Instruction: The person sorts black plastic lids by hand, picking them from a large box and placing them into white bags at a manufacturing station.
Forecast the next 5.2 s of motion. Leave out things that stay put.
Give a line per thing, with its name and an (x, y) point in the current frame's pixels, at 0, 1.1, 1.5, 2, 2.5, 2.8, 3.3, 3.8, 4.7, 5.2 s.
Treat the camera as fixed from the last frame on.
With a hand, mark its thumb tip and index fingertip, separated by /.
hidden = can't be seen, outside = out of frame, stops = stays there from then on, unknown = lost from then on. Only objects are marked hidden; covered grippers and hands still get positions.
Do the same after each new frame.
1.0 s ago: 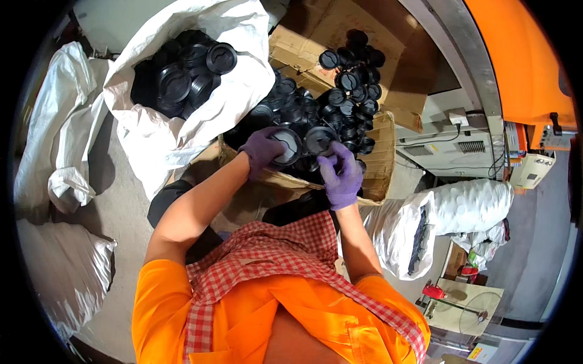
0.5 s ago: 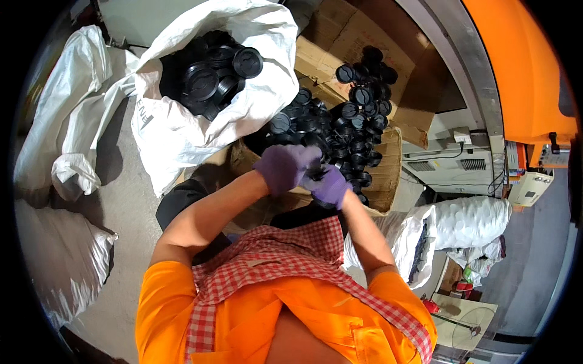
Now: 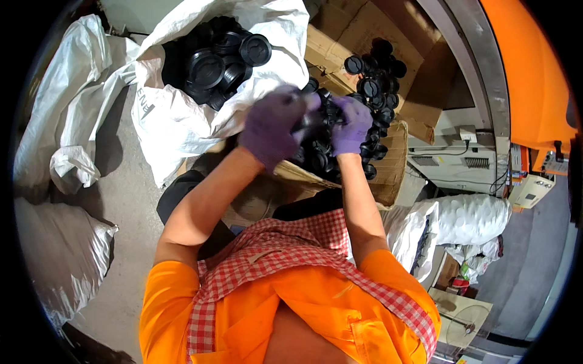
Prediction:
pair of black plastic lids: hidden (304, 174) (310, 165) (311, 132) (253, 50) stops
pair of black plastic lids: hidden hidden hidden hidden hidden (308, 120) (301, 123) (307, 168) (313, 146) hidden
left hand: (301, 118)/(313, 98) (308, 166)/(317, 154) (301, 170)/(310, 161) (304, 131)/(310, 106) (306, 130)/(307, 119) (310, 143)/(303, 128) (301, 128)/(302, 118) (312, 163)/(321, 157) (312, 143)/(315, 113) (314, 140)/(313, 133)
right hand: (343, 113)/(341, 97) (328, 173)/(321, 151) (320, 179)/(321, 174) (328, 117)/(326, 103) (323, 134)/(323, 120) (323, 146)/(324, 143) (314, 119)/(316, 109) (335, 167)/(331, 144) (322, 118)/(322, 110) (317, 125)/(321, 121)

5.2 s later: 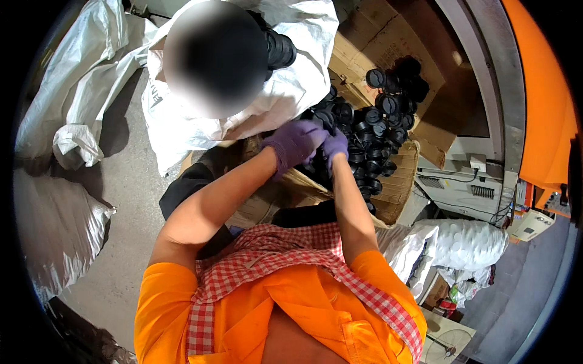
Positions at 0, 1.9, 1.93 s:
pair of black plastic lids: (322, 123) (253, 61) (253, 61)
left hand: (321, 149)/(320, 141) (317, 108)/(319, 90) (313, 117)/(315, 103)
right hand: (323, 130)/(328, 127) (303, 150)/(304, 147) (303, 147)/(305, 145)

